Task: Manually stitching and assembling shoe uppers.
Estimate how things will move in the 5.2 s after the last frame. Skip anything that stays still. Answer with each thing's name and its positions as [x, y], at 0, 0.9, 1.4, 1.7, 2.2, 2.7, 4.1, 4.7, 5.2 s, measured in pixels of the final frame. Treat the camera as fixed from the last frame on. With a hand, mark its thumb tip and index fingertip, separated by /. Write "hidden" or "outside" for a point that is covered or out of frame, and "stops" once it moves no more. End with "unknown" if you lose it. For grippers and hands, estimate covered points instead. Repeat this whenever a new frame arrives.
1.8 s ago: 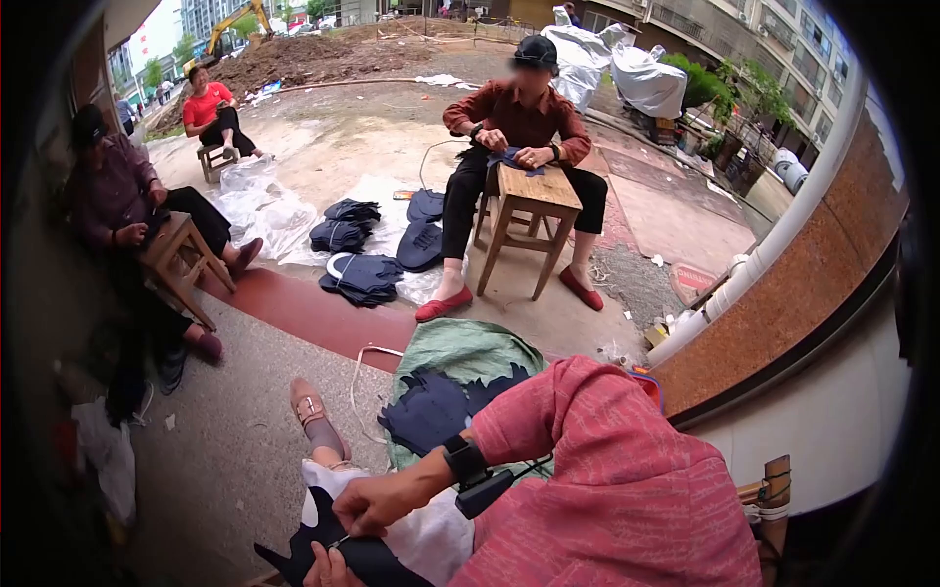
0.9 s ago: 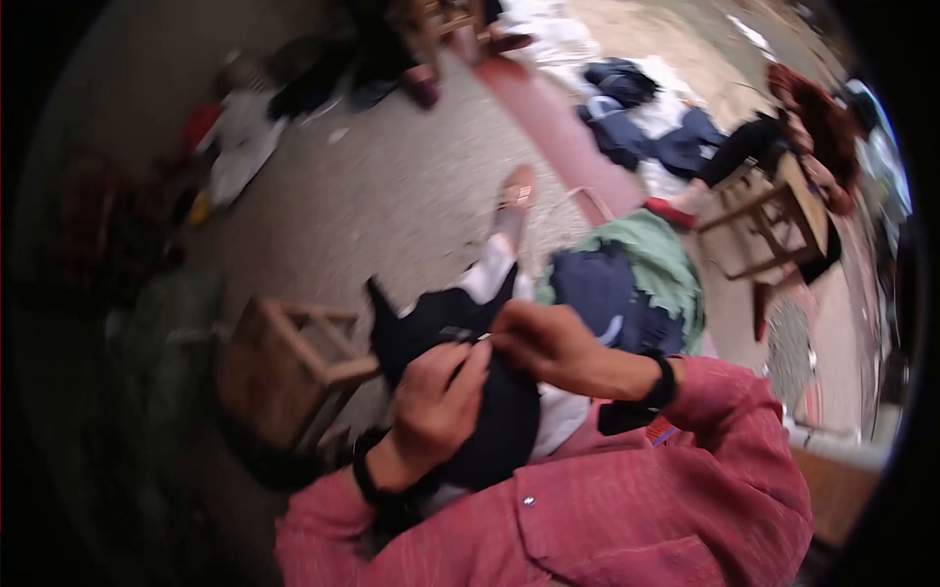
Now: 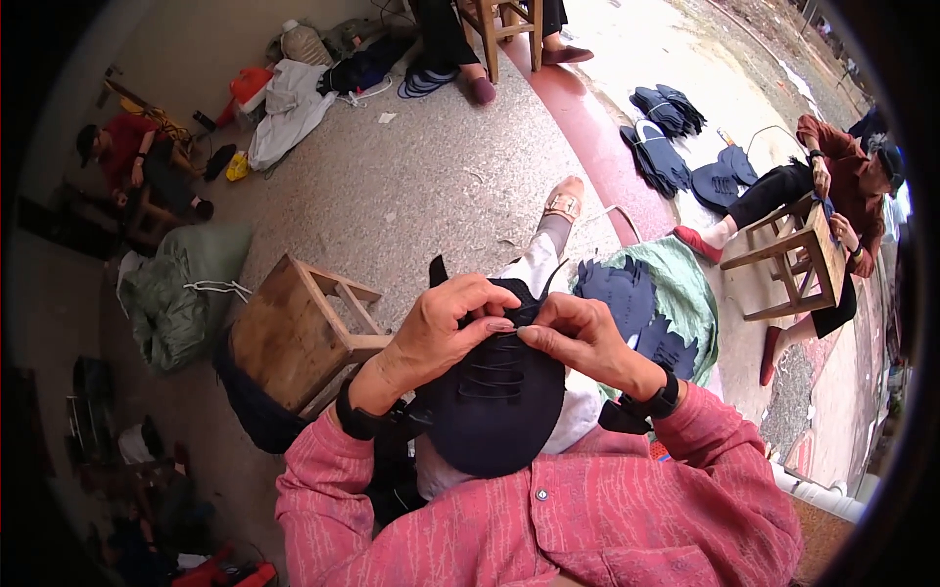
metal lacing needle: [513, 329] [502, 329] [501, 326] [501, 328] [512, 333] [520, 340] [536, 294] [520, 277] [524, 297]
left hand: [503, 325]/[513, 303] [503, 312]/[505, 301] [477, 327]/[487, 316] [479, 329]/[486, 321] [488, 332]/[499, 324] [455, 272]/[451, 279] [471, 329]/[473, 319] [487, 329]/[489, 319] [487, 326]/[484, 322]
right hand: [528, 335]/[547, 342] [524, 334]/[543, 339] [522, 330]/[539, 335] [521, 329]/[538, 335] [533, 338]/[534, 338] [543, 350]/[544, 338] [539, 316]/[545, 307] [517, 303]/[525, 301] [519, 323]/[520, 327]

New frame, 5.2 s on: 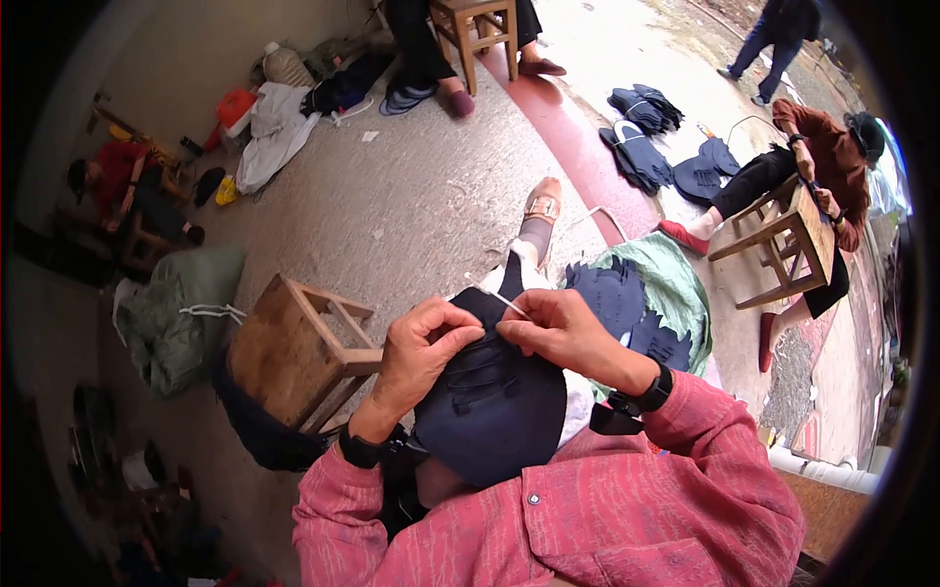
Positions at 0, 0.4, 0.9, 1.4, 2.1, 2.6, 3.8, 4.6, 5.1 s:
navy shoe upper with black laces: [488, 384] [486, 391] [486, 390] [489, 395] [471, 370] [479, 370] [475, 356] [480, 360] [486, 351]
left hand: [474, 333]/[471, 329] [463, 341]/[461, 336] [472, 337]/[466, 332] [474, 339]/[470, 333] [407, 335]/[400, 319] [403, 322]/[410, 317] [385, 327]/[392, 322] [391, 330]/[404, 323] [393, 330]/[406, 322]
right hand: [505, 328]/[507, 332] [488, 331]/[491, 342] [497, 327]/[501, 340] [493, 320]/[496, 331] [528, 324]/[535, 336] [510, 315]/[506, 305] [502, 367]/[484, 338] [508, 381]/[491, 344] [506, 360]/[490, 321]

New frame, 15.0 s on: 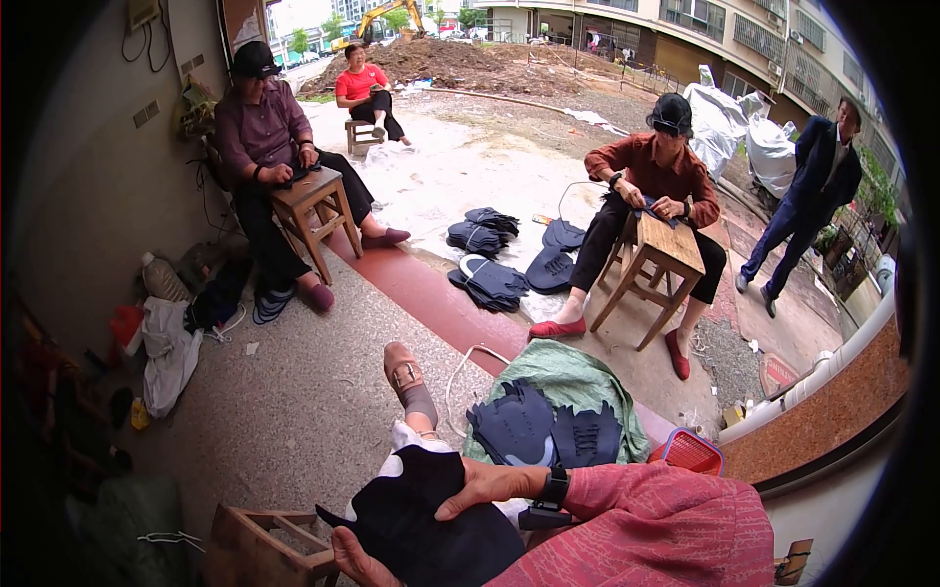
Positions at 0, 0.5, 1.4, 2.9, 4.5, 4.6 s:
left hand: [341, 528]/[350, 518] [340, 528]/[350, 519] [340, 528]/[346, 518] [339, 528]/[347, 516] [356, 552]/[359, 522] [384, 556]/[374, 524]

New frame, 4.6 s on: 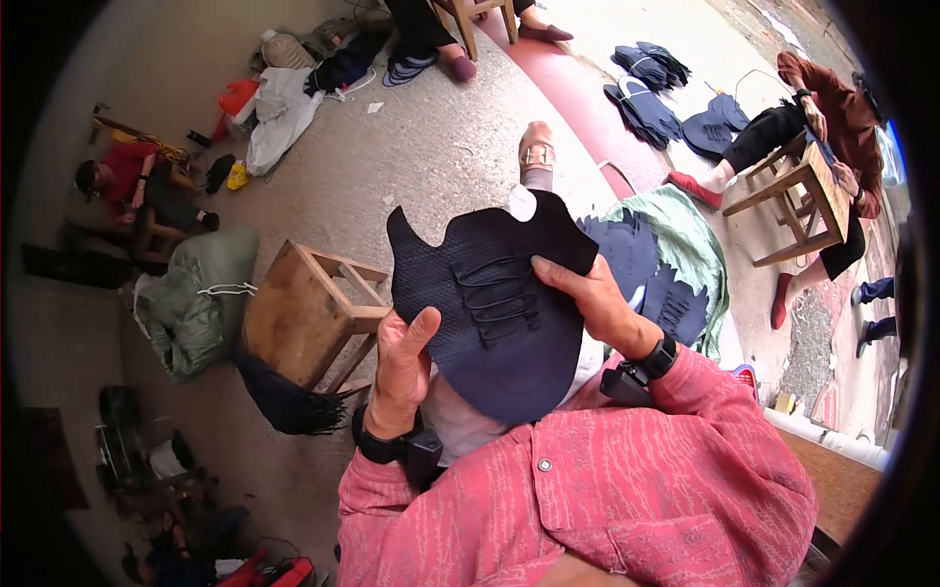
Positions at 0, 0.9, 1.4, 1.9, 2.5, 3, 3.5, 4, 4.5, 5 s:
navy shoe upper with black laces: [495, 304] [487, 333] [497, 336] [503, 339] [506, 337] [498, 333] [507, 326] [633, 258] [676, 308] [669, 309]
metal lacing needle: hidden hidden [575, 257] [537, 282] [537, 268] [558, 265] [556, 264] [623, 290] [658, 305] [679, 314]
left hand: [431, 315]/[438, 279] [437, 346]/[443, 313] [473, 325]/[475, 314] [502, 307]/[509, 297] [506, 306]/[510, 298] [473, 306]/[477, 285] [524, 352]/[482, 269] [478, 332]/[452, 263] [511, 326]/[470, 260] [504, 318]/[466, 259]
right hand: [539, 264]/[530, 254] [546, 282]/[526, 280] [549, 284]/[546, 269] [537, 308]/[532, 307] [531, 293]/[537, 304] [557, 280]/[554, 284] [537, 286]/[527, 283] [692, 254]/[678, 247] [707, 302]/[705, 306] [677, 333]/[675, 328]

